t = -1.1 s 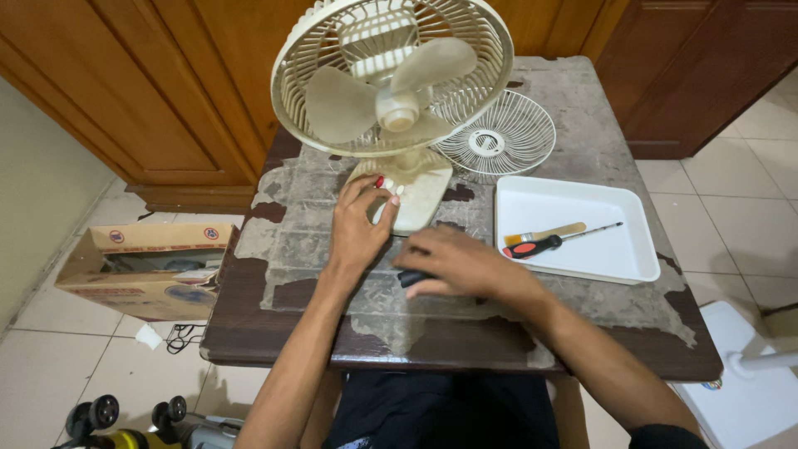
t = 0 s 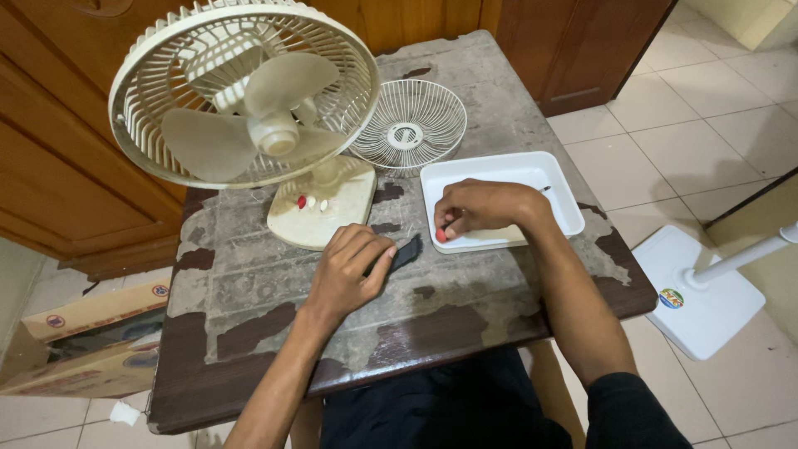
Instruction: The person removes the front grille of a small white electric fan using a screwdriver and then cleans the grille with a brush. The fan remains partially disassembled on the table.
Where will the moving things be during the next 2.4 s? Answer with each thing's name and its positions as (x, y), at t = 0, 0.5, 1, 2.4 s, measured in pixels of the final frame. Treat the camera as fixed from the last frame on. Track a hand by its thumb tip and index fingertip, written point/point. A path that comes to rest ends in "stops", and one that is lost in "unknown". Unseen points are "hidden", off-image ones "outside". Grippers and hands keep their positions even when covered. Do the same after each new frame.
left hand: (391, 251)/(390, 244) (380, 244)/(377, 240) (286, 216)/(280, 215) (104, 85)/(77, 35)
right hand: (449, 241)/(446, 232) (439, 234)/(447, 226) (335, 179)/(338, 152) (251, 128)/(253, 159)

